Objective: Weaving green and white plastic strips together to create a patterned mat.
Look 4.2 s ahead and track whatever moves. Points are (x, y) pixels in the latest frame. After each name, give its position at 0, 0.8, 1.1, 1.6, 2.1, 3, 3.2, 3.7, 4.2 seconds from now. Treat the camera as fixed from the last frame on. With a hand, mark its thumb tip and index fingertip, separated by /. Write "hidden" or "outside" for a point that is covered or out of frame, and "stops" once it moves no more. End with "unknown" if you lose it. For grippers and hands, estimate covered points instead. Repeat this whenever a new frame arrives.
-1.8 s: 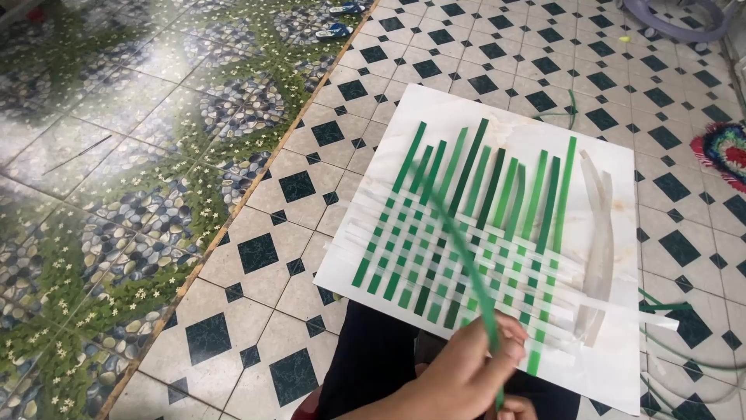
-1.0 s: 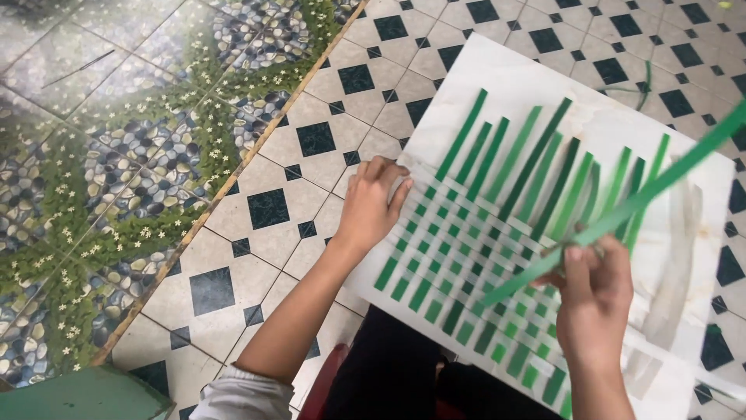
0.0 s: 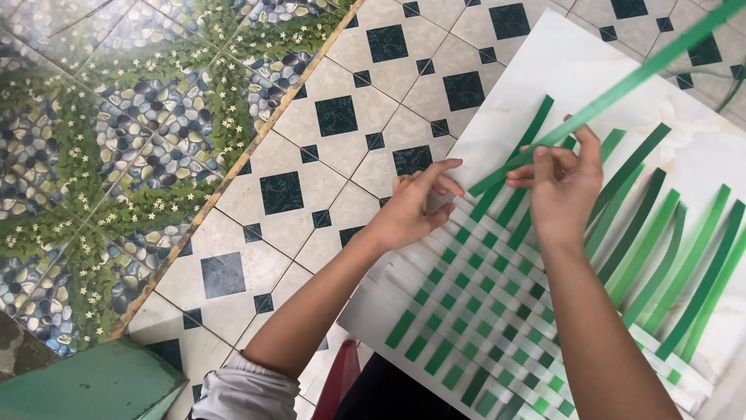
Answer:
long green plastic strip: (600, 105) (529, 104) (530, 102) (539, 102) (540, 106) (516, 112) (518, 113) (512, 118) (503, 119)
left hand: (447, 211)/(462, 165) (443, 214)/(455, 158) (444, 213)/(454, 161) (420, 192)/(434, 179) (463, 290)/(458, 230) (459, 285)/(467, 232) stops
right hand: (544, 151)/(568, 121) (509, 144)/(515, 135) (510, 147)/(515, 138) (507, 153)/(526, 136) (504, 149)/(528, 136) (486, 149)/(515, 129) (487, 148)/(515, 129) (493, 147)/(513, 130) (488, 150)/(508, 130)

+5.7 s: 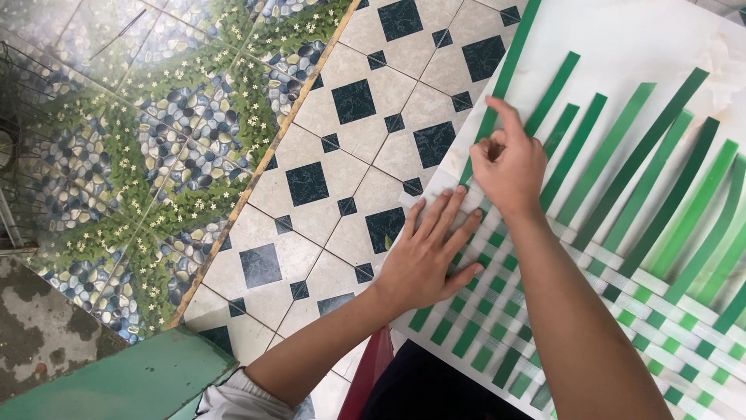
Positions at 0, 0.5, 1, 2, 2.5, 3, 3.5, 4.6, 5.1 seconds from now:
long green plastic strip: (501, 87) (494, 88) (505, 91) (550, 80) (551, 89) (565, 89) (573, 79) (578, 82) (576, 74)
left hand: (481, 268)/(483, 212) (486, 264)/(482, 212) (481, 267)/(483, 213) (483, 266)/(484, 211) (458, 236)/(441, 181) (461, 220)/(427, 161) (464, 206)/(424, 165) (432, 196)/(424, 166) (434, 196)/(423, 165)
right hand: (482, 148)/(483, 105) (482, 137)/(469, 111) (477, 131)/(483, 127) (500, 141)/(505, 118) (475, 190)/(488, 161) (474, 189)/(491, 163) (478, 191)/(493, 166) (484, 189)/(496, 164) (489, 187)/(490, 170)

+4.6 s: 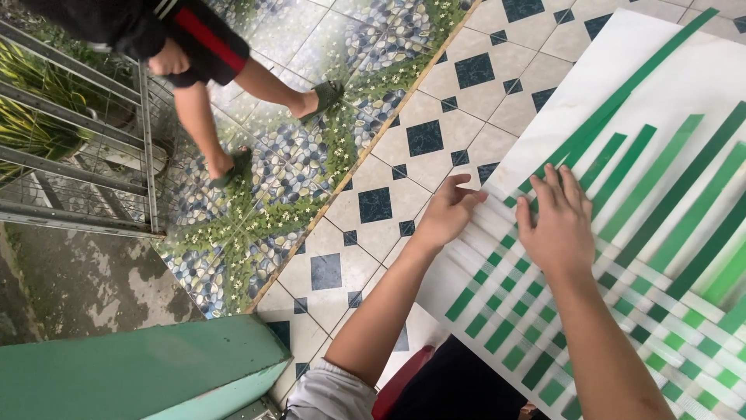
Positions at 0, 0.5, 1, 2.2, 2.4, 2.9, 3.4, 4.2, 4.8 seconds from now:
long green plastic strip: (608, 108) (607, 102) (602, 103) (598, 105) (599, 105) (592, 111) (593, 123) (579, 119) (573, 127)
left hand: (472, 199)/(470, 178) (476, 203)/(470, 178) (483, 208)/(472, 176) (480, 210)/(479, 178) (482, 209)/(484, 183) (479, 207)/(489, 182) (459, 198)/(474, 171) (453, 213)/(447, 185) (463, 204)/(466, 193)
right hand: (521, 199)/(534, 179) (526, 197)/(529, 183) (516, 201)/(526, 189) (507, 204)/(524, 187) (506, 204)/(525, 179) (507, 205)/(522, 185) (517, 200)/(527, 185) (497, 214)/(522, 181) (503, 211)/(519, 185)

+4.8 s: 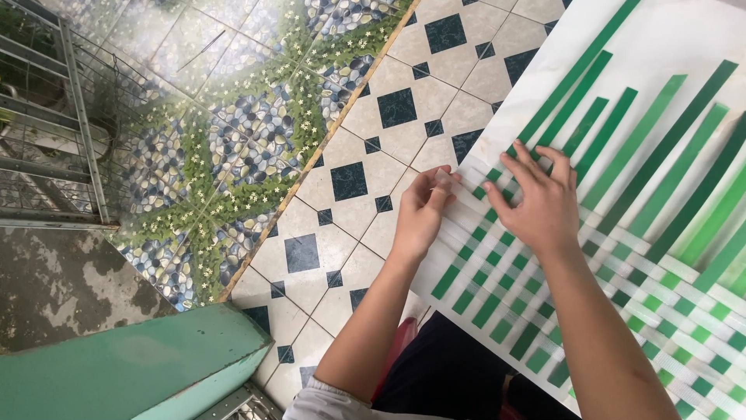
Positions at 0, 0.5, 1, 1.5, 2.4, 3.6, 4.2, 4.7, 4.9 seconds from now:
long green plastic strip: (559, 93) (564, 90) (561, 86) (564, 74) (549, 91) (527, 118) (525, 122) (520, 125) (516, 125)
left hand: (446, 180)/(449, 168) (442, 196)/(445, 167) (447, 196)/(440, 152) (454, 192)/(444, 143) (462, 226)/(433, 181) (468, 236)/(437, 194) (464, 239)/(450, 189) (462, 240)/(455, 197) (461, 239)/(450, 196)
right hand: (487, 185)/(502, 157) (500, 180)/(512, 142) (501, 179)/(511, 145) (479, 196)/(509, 145) (480, 193)/(510, 140) (486, 193)/(511, 143) (485, 194)/(510, 145) (486, 195)/(505, 149) (484, 195)/(512, 139)

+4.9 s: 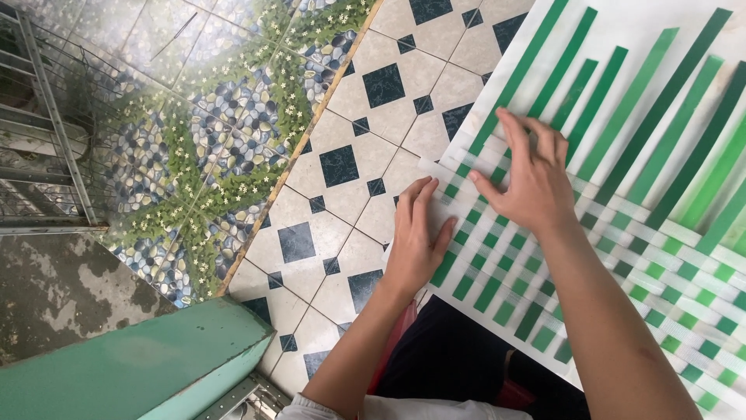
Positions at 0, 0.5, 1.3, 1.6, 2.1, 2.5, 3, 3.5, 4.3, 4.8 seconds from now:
long green plastic strip: (505, 97) (501, 103) (466, 107) (457, 109) (458, 115) (469, 113) (461, 103) (415, 145) (532, 134) (648, 256)
left hand: (452, 221)/(438, 177) (452, 230)/(433, 191) (457, 238)/(456, 209) (458, 240)/(465, 222) (457, 255)/(461, 231) (433, 244)/(439, 229) (443, 205)/(418, 170) (399, 197)/(400, 196) (457, 335)/(457, 325) unknown
right hand: (474, 174)/(500, 112) (474, 172)/(498, 117) (477, 173)/(488, 121) (482, 163)/(481, 122) (481, 164)/(483, 126) (472, 165)/(488, 117) (465, 171)/(462, 138) (468, 164)/(497, 106) (566, 297)/(500, 236) (611, 379)/(580, 395)

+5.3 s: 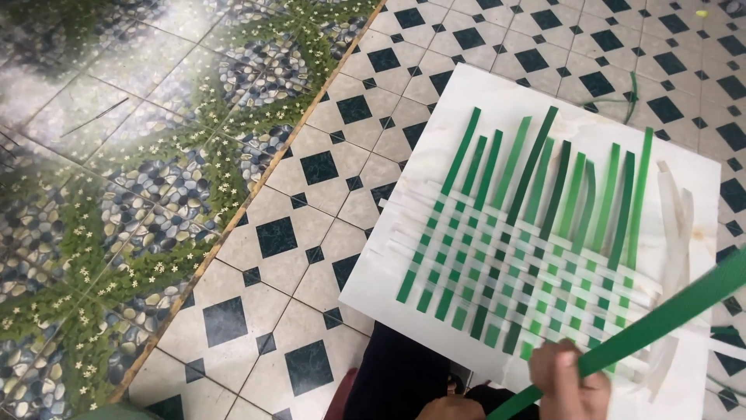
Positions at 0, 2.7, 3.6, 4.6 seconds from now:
long green plastic strip: (624, 343) outside (684, 416) outside
left hand: (473, 409)/outside outside outside outside
right hand: (562, 354)/(565, 396) outside outside outside

